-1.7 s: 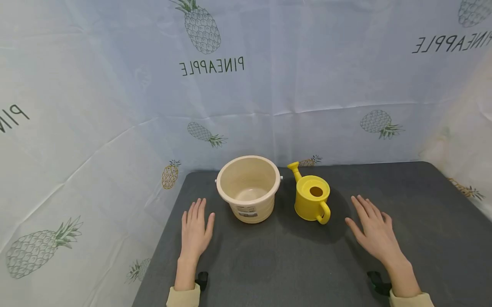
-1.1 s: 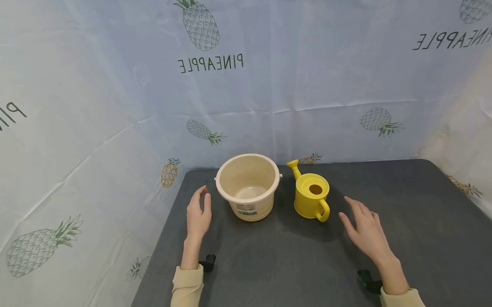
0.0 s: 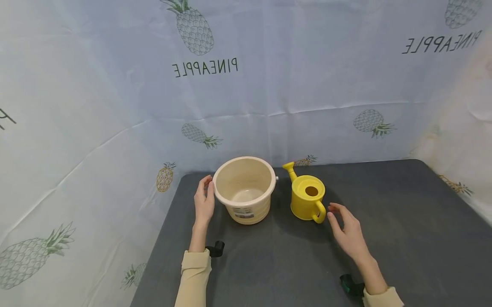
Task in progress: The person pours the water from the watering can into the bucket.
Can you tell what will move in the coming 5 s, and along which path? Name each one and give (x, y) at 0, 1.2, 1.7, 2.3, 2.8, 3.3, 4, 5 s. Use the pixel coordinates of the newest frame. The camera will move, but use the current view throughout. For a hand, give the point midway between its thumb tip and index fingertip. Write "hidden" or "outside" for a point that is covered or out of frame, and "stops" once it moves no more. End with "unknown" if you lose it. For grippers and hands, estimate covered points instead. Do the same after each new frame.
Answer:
yellow watering can: (307, 198) (307, 197) (307, 197) (307, 197) (308, 197) (310, 197) (311, 196) (319, 193)
right hand: (331, 211) (321, 209) (320, 208) (320, 208) (325, 207) (329, 204) (332, 198) (342, 192)

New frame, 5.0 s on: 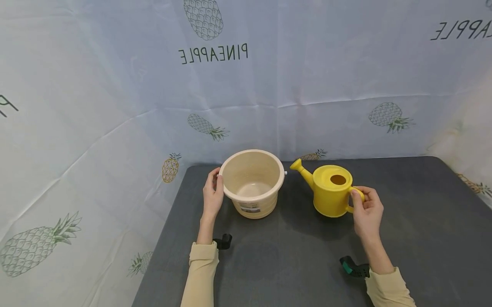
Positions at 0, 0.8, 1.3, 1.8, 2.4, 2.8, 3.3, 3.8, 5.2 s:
yellow watering can: (331, 191) (332, 185) (327, 183) (321, 183) (318, 182) (317, 182) (317, 181) (317, 180) (318, 177)
right hand: (356, 191) (360, 184) (356, 179) (351, 178) (346, 175) (344, 173) (342, 171) (341, 169) (340, 165)

